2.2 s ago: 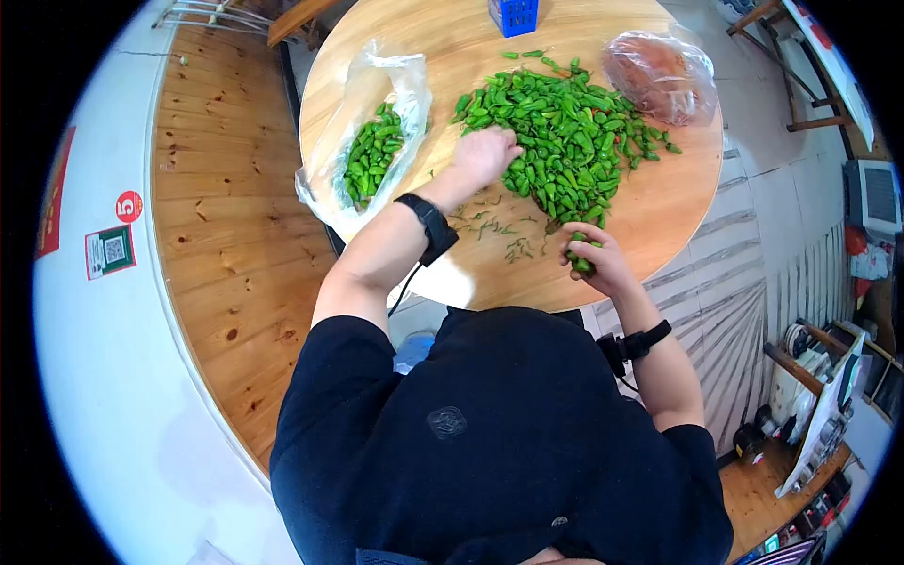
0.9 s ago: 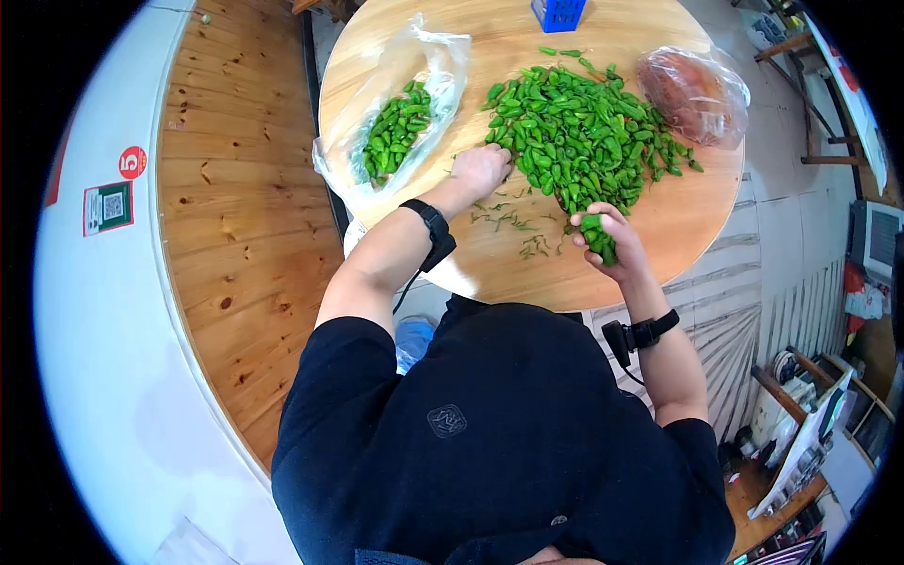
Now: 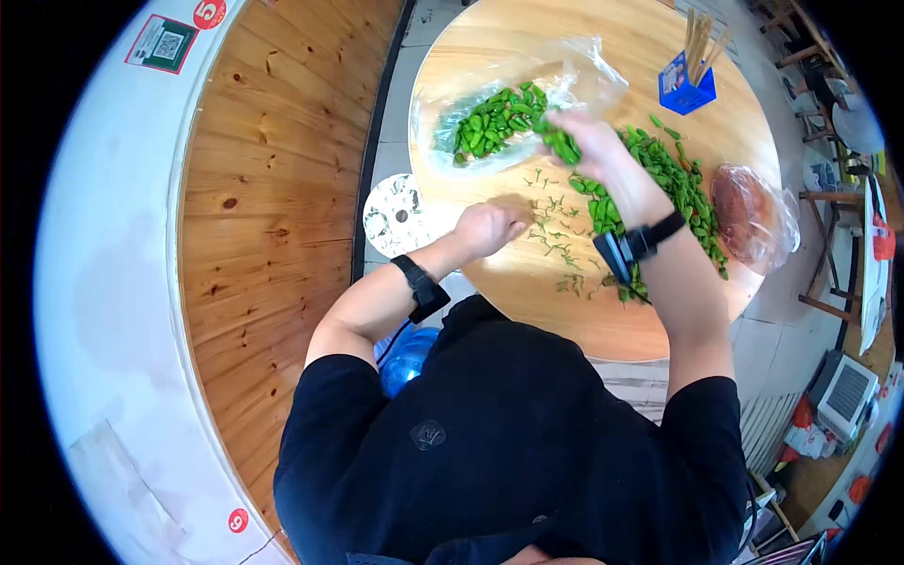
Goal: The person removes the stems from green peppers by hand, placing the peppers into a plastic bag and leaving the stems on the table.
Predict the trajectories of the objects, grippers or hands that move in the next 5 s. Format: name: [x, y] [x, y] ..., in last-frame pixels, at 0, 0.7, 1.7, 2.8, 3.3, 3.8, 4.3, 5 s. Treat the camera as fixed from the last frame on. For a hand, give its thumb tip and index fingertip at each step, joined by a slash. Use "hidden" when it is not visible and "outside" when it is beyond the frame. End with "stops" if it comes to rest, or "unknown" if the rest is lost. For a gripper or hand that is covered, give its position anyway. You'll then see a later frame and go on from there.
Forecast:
handful of green peppers: hidden hidden [620, 278] [586, 262] [606, 295] [612, 277] [645, 306] [620, 277]
left hand: [525, 225]/[517, 223] [581, 197]/[575, 190] [565, 230]/[552, 222] [592, 254]/[576, 259] [584, 196]/[574, 184] [588, 251]/[585, 245] [619, 184]/[617, 175] [592, 215]/[588, 204]
right hand: [548, 113]/[543, 118] [638, 289]/[632, 285] [615, 284]/[609, 280] [581, 267]/[584, 268] [604, 277]/[602, 275] [612, 261]/[604, 256] [653, 289]/[647, 288] [620, 255]/[611, 249]

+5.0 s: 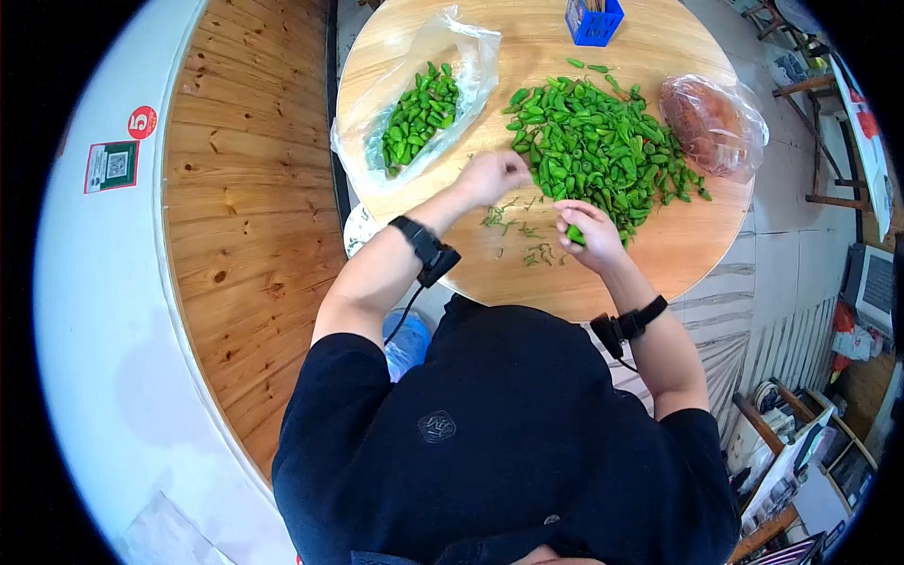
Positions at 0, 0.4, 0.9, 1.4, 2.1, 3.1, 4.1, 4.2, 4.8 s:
handful of green peppers: [575, 233] [591, 260] [559, 233] [590, 261] [568, 259] [559, 225] [559, 253] [562, 261] [595, 261]
left hand: [528, 180]/[524, 171] [517, 140]/[523, 126] [538, 218]/[542, 205] [525, 150]/[517, 145] [534, 193]/[520, 188] [536, 231]/[533, 241] [538, 255]/[536, 253] [535, 260]/[531, 256] [529, 173]/[522, 176]
right hand: [566, 211]/[557, 208] [587, 239]/[582, 237] [549, 214]/[542, 207] [579, 244]/[575, 236] [558, 250]/[554, 239] [546, 225]/[547, 214] [551, 233]/[546, 231] [550, 242]/[546, 241] [589, 240]/[584, 235]

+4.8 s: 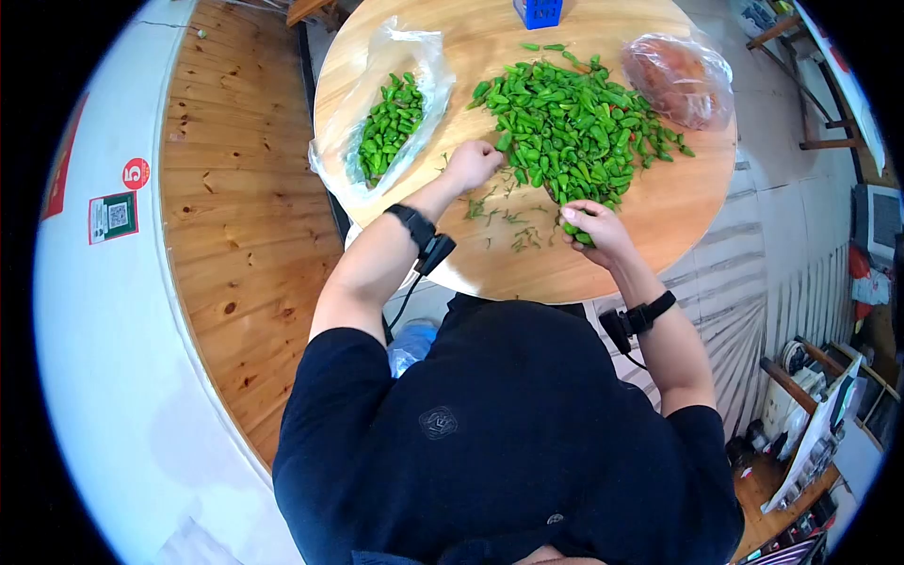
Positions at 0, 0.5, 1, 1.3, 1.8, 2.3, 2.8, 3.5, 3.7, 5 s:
handful of green peppers: [578, 233] [545, 234] [578, 241] [564, 225] [578, 234] [562, 231] [536, 219] hidden hidden hidden
left hand: [500, 160]/[496, 165] [507, 235]/[501, 232] [510, 174]/[511, 170] [508, 180]/[510, 174] [516, 179]/[519, 173] [516, 194]/[518, 184] [522, 196]/[520, 194] [459, 204]/[460, 206] [469, 191]/[473, 191] [541, 155]/[540, 148]
right hand: [567, 212]/[563, 210] [529, 219]/[528, 226] [571, 221]/[563, 214] [552, 208]/[546, 202] [568, 218]/[565, 217] [547, 218]/[542, 210] [521, 220]/[516, 210] [384, 79]/[409, 66] [440, 96]/[443, 85] [577, 212]/[579, 205]

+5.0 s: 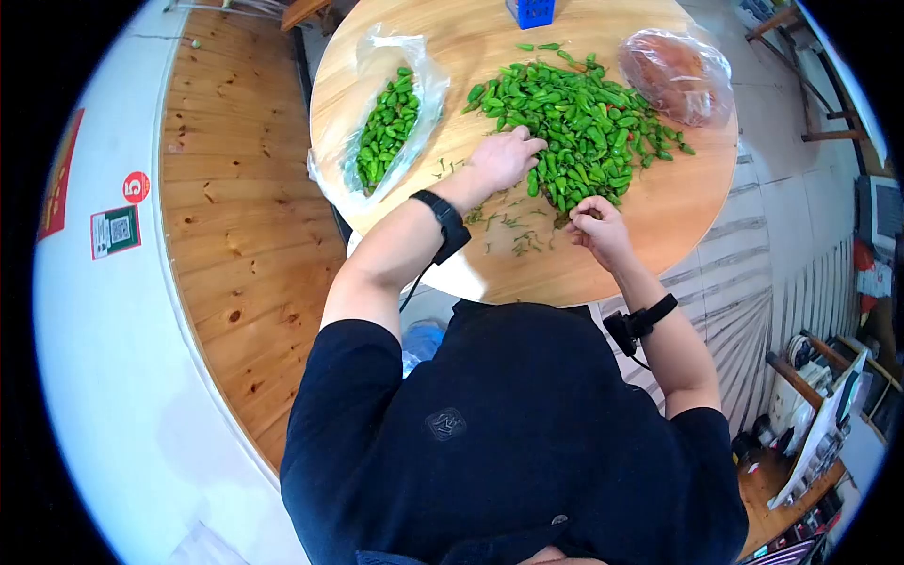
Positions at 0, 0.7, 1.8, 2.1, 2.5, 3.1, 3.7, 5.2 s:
handful of green peppers: hidden [547, 218] [571, 216] [575, 221] [536, 227] [564, 218] [545, 222] [539, 227]
left hand: [537, 159]/[536, 151] [512, 183]/[502, 191] [508, 175]/[504, 169] [516, 177]/[513, 169] [523, 205]/[518, 205] [535, 191]/[531, 187] [534, 219]/[533, 225] [525, 208]/[525, 221]
right hand: [575, 216]/[577, 209] [537, 229]/[539, 221] [570, 202]/[570, 204] [566, 211]/[565, 209] [522, 224]/[520, 222] [548, 206]/[546, 197] [524, 235]/[538, 220] [526, 231]/[530, 220]

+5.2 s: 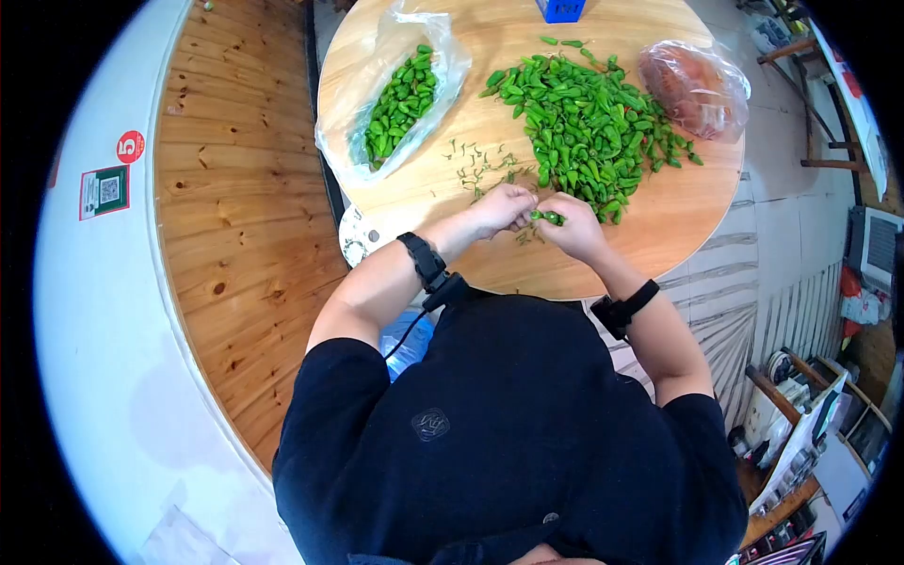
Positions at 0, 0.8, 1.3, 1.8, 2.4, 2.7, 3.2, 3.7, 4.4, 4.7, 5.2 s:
handful of green peppers: [549, 218] [558, 209] [440, 131] hidden hidden hidden hidden hidden hidden hidden hidden
handful of green peppers: hidden hidden hidden hidden [509, 129] [536, 178] [546, 211] [546, 217] [527, 226] [526, 227] [533, 194]
small green pepper: hidden hidden hidden hidden hidden [500, 124] [500, 124] [500, 124] [500, 124] [498, 124] [527, 182]
left hand: [536, 198]/[534, 210] [521, 173]/[520, 165] [438, 186]/[443, 193] [474, 156]/[478, 146] [511, 144]/[509, 123] [539, 180]/[533, 166] [542, 203]/[540, 198] [538, 197]/[538, 206] [528, 212]/[529, 217] [499, 141]/[488, 143] [511, 189]/[510, 182]
right hand: [537, 220]/[541, 210] [541, 201]/[540, 191] [414, 125]/[416, 122] [536, 172]/[531, 169] [608, 229]/[601, 226] [550, 196]/[546, 185] [552, 213]/[546, 209] [544, 224]/[538, 210] [522, 228]/[527, 224] [528, 238]/[522, 217] [525, 181]/[522, 171]

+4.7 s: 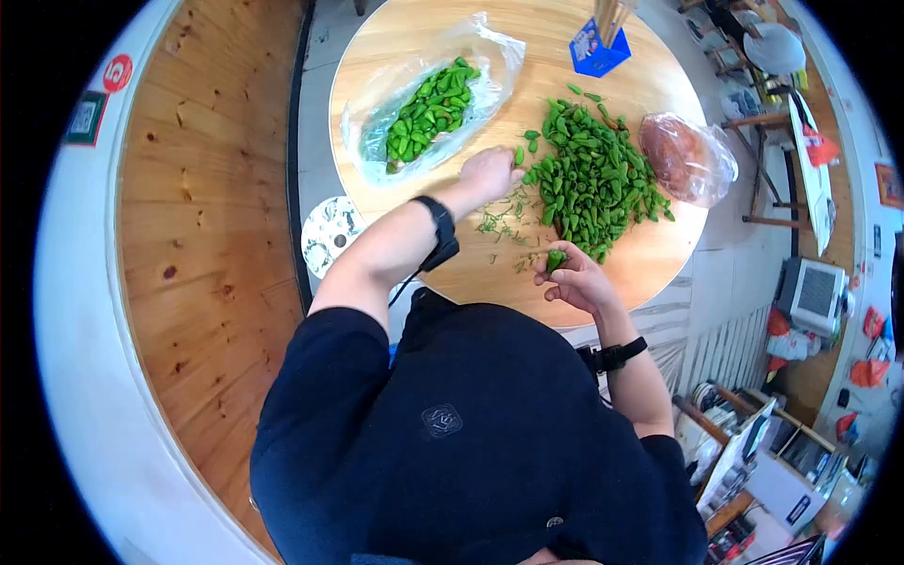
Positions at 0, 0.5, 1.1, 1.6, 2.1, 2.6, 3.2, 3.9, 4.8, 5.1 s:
handful of green peppers: [554, 260] [556, 230] [583, 244] [559, 226] [607, 240] [583, 210] [586, 238] [573, 228] [597, 244] [558, 229]
small green pepper: [518, 155] [543, 217] hidden hidden hidden hidden hidden hidden hidden hidden
left hand: [525, 173]/[509, 173] [536, 222]/[533, 214] [528, 193]/[526, 188] [550, 212]/[548, 217] [545, 167]/[547, 158] [561, 214]/[553, 212] [535, 194]/[523, 188] [549, 221]/[542, 219] [544, 163]/[547, 157] [549, 195]/[542, 193]
right hand: [556, 270]/[548, 249] [553, 217]/[547, 207] [585, 228]/[581, 222] [544, 232]/[549, 216] [605, 232]/[603, 223] [576, 201]/[571, 195] [584, 230]/[572, 213] [567, 203]/[559, 201] [596, 223]/[589, 218] [543, 211]/[538, 206]

